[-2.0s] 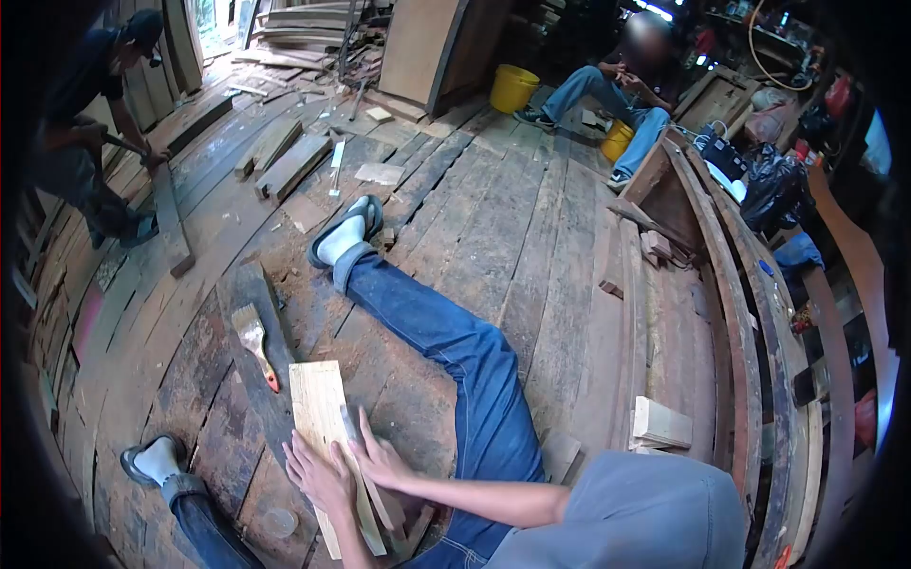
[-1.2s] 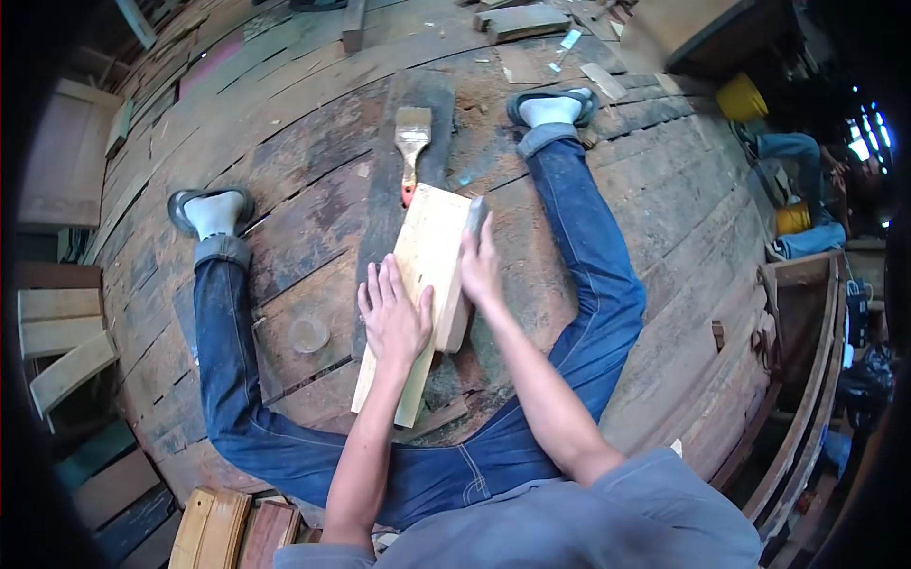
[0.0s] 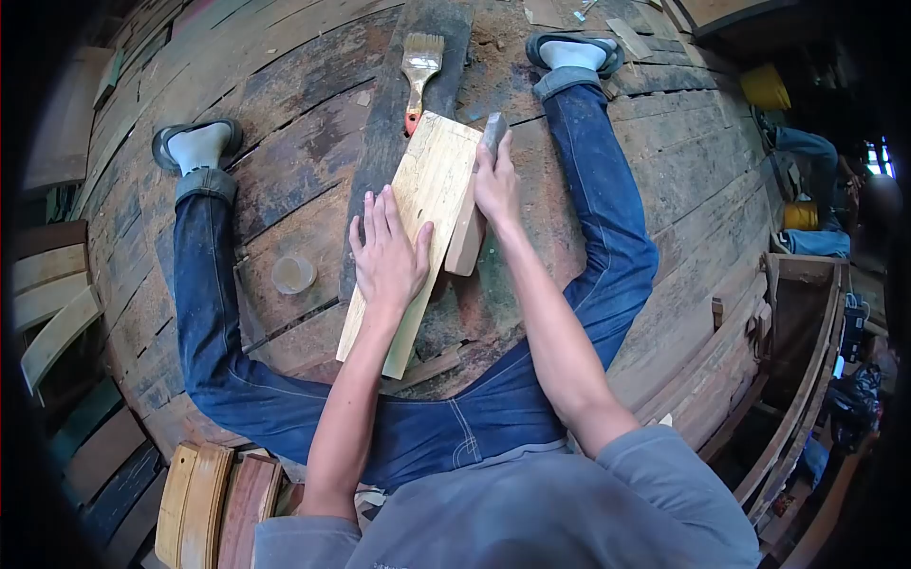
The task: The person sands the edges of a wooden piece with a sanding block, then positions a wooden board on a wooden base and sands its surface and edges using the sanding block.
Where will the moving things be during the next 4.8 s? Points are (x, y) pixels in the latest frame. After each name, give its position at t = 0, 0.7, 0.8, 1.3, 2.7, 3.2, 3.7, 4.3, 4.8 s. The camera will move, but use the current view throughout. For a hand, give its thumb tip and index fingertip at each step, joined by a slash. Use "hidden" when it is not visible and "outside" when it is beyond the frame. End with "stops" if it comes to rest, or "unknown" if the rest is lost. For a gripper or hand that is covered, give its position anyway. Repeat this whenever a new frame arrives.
long wooden sanding block: (474, 195) (472, 208) (465, 263) (487, 205) (469, 269) (473, 255) (534, 171) (534, 220) (527, 218)
left hand: (427, 224)/(383, 188) (426, 223)/(383, 188) (425, 223)/(381, 189) (425, 223)/(381, 188) (425, 223)/(380, 188) (426, 223)/(381, 189) (427, 220)/(379, 182) (483, 156)/(480, 129) (487, 153)/(483, 134)
right hand: (481, 147)/(514, 132) (460, 170)/(503, 137) (448, 222)/(488, 179) (467, 169)/(501, 127) (447, 237)/(482, 187) (457, 218)/(496, 171) (539, 119)/(566, 104) (543, 175)/(556, 166) (536, 175)/(550, 164)

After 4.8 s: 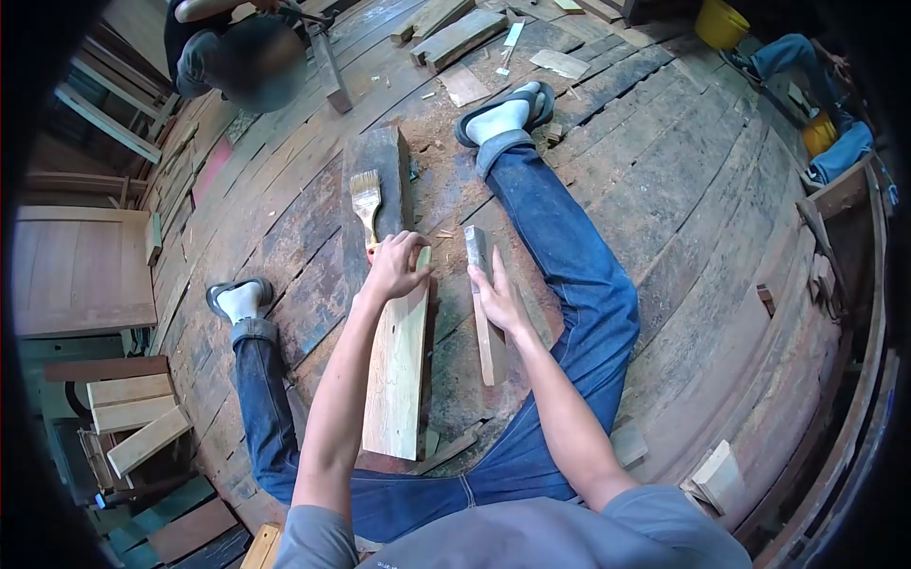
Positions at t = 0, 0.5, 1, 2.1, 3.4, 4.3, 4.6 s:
pale wooden board: (399, 349) (399, 350) (395, 346) (403, 338) (384, 355) (366, 355) (368, 359)
long wooden sanding block: (484, 304) (484, 306) (449, 345) (439, 367) (411, 292) (392, 394) (396, 301)
left hand: (430, 262)/(424, 246) (427, 265)/(423, 246) (427, 389)/(365, 338) (446, 406)/(382, 356) (414, 421)/(367, 355) (382, 426)/(362, 354) (383, 425)/(363, 355)
right hand: (470, 267)/(497, 244) (469, 269)/(497, 246) (437, 311)/(438, 291) (421, 337)/(433, 302) (385, 274)/(381, 233) (384, 399)/(366, 364) (373, 289)/(367, 246)

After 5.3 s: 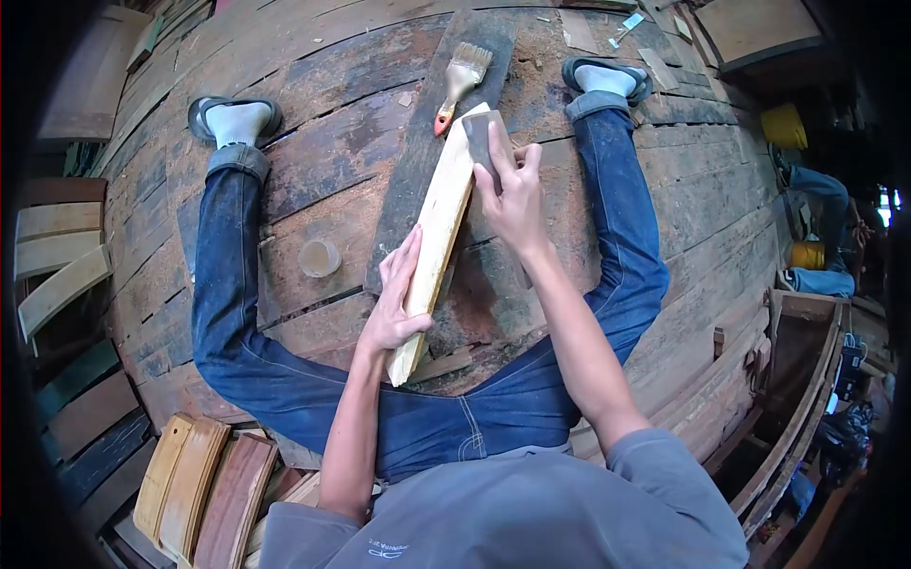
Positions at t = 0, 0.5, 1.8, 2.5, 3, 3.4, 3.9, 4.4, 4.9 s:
pale wooden board: (437, 239) (437, 240) (459, 241) (443, 238) (436, 247) (436, 247) (434, 247) (452, 243) (456, 242)
long wooden sanding block: (498, 188) (473, 261) (516, 254) (513, 256) (464, 253) (463, 249) (516, 167) (548, 255) (536, 250)
left hand: (440, 330)/(420, 231) (436, 329)/(420, 236) (471, 318)/(429, 243) (449, 319)/(387, 249) (448, 323)/(384, 256) (450, 321)/(384, 256) (453, 319)/(381, 256) (455, 212)/(428, 192) (444, 195)/(430, 191)
right hand: (477, 171)/(496, 122) (451, 256)/(461, 204) (508, 220)/(530, 191) (492, 238)/(516, 193) (458, 251)/(435, 210) (453, 245)/(437, 200) (491, 153)/(500, 107) (554, 213)/(533, 214) (541, 212)/(522, 224)

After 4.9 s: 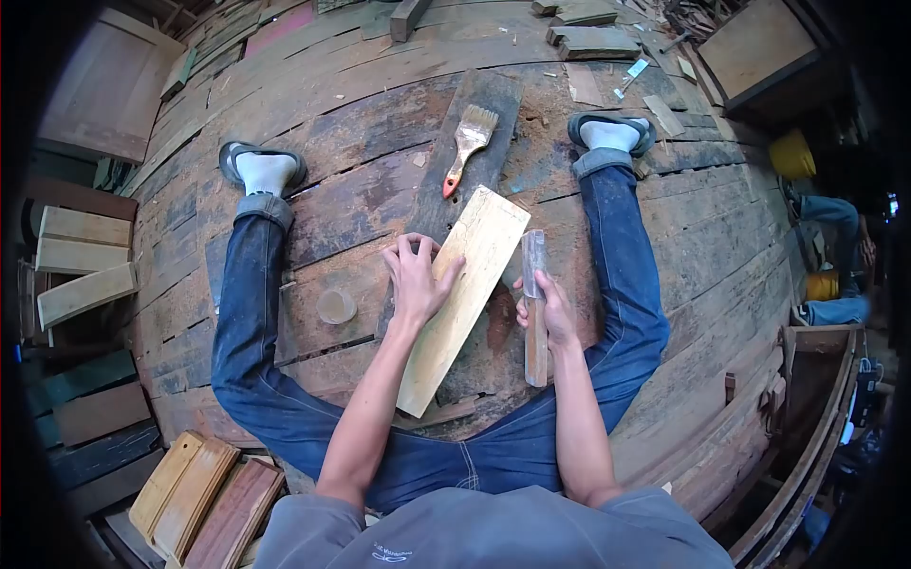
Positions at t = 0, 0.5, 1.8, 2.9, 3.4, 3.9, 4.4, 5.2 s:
pale wooden board: (460, 299) (446, 300) (439, 306) hidden (440, 312) (440, 305) (443, 310) hidden
long wooden sanding block: (535, 307) (494, 318) (480, 292) (472, 293) (482, 266) (484, 308) (488, 251) (500, 292)
left hand: (450, 255)/(437, 251) (465, 348)/(408, 281) (454, 354)/(407, 281) unknown
right hand: (540, 271)/(522, 283) (481, 327)/(487, 274) (464, 292)/(480, 242) (460, 309)/(480, 265) (470, 280)/(490, 235) (477, 356)/(491, 310) (477, 290)/(495, 244) (487, 332)/(509, 287)

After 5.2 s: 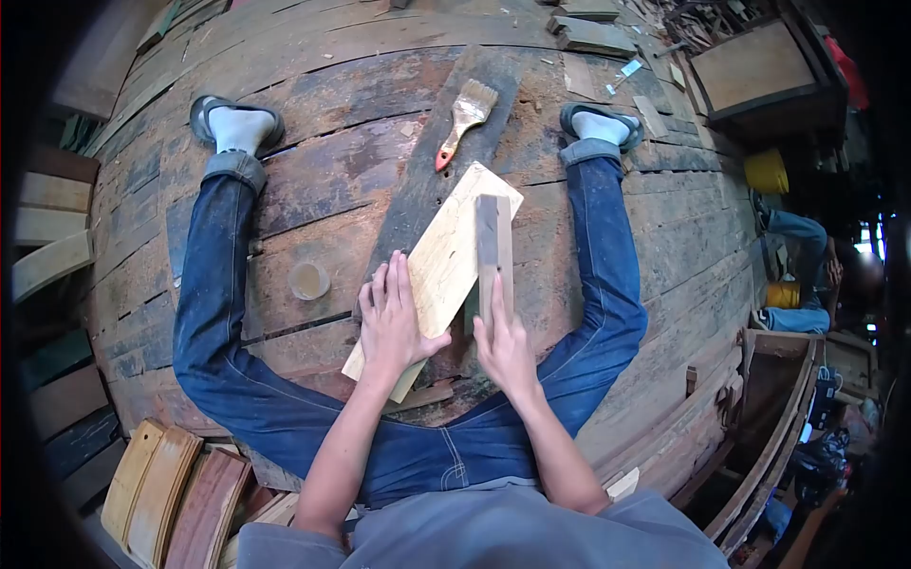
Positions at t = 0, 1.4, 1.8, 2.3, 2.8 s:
long wooden sanding block: (494, 273) (534, 256) (518, 256) (497, 226) (495, 213)
right hand: (477, 314)/(505, 269) (525, 308)/(546, 268) (525, 298)/(536, 268) (484, 258)/(504, 214) (481, 247)/(504, 203)

